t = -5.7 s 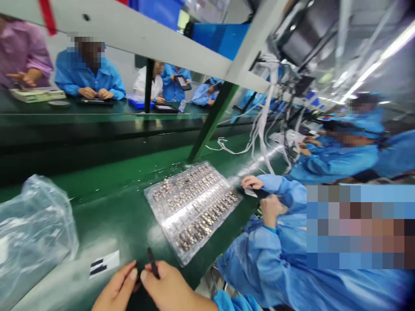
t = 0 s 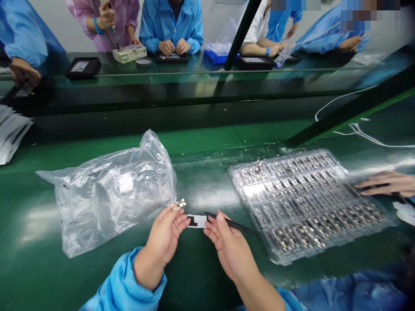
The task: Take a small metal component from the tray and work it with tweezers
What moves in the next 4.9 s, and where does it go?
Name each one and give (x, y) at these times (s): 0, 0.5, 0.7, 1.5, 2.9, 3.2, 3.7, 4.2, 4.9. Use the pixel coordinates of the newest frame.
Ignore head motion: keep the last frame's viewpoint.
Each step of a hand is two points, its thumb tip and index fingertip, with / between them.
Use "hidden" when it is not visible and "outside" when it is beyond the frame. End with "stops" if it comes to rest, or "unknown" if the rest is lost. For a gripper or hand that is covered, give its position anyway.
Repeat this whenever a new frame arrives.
black tweezers: (231, 224) (226, 223) (220, 237) (221, 237) (224, 224) (224, 214) stops
small metal component: (180, 205) (183, 209) (183, 208) (185, 209) (184, 210) (192, 216) stops
left hand: (179, 208)/(180, 207) (182, 210)/(182, 209) (182, 210)/(183, 209) (183, 209)/(185, 210) (183, 210)/(185, 210) (187, 213)/(191, 216) stops
right hand: (219, 214)/(213, 212) (206, 215)/(205, 213) (204, 229)/(203, 223) (204, 231)/(204, 228) (210, 218)/(209, 224) (208, 209)/(209, 214) (206, 208)/(206, 213) stops

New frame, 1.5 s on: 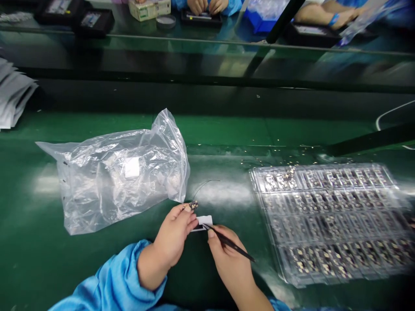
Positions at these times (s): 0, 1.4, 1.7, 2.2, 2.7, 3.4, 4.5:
black tweezers: (229, 243) (234, 229) (237, 220) (234, 218) (234, 219) (233, 218) (226, 239)
small metal component: (192, 206) (192, 206) (200, 214) stops
white backing sheet with black stickers: (202, 223) (202, 222) (209, 231) stops
left hand: (190, 206)/(192, 206) (191, 207)/(192, 206) (195, 210)/(198, 213) stops
right hand: (211, 233)/(210, 229) (220, 221)/(216, 224) (220, 211)/(218, 215) (217, 209)/(215, 213) (217, 209)/(215, 213) (215, 208)/(214, 212) (207, 224)/(205, 221)

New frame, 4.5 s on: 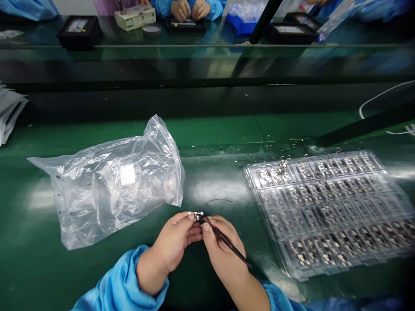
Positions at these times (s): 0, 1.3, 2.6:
black tweezers: (226, 240) (200, 232) (228, 215)
right hand: (206, 226)/(204, 223) (209, 231)/(200, 219) (211, 216)/(210, 211)

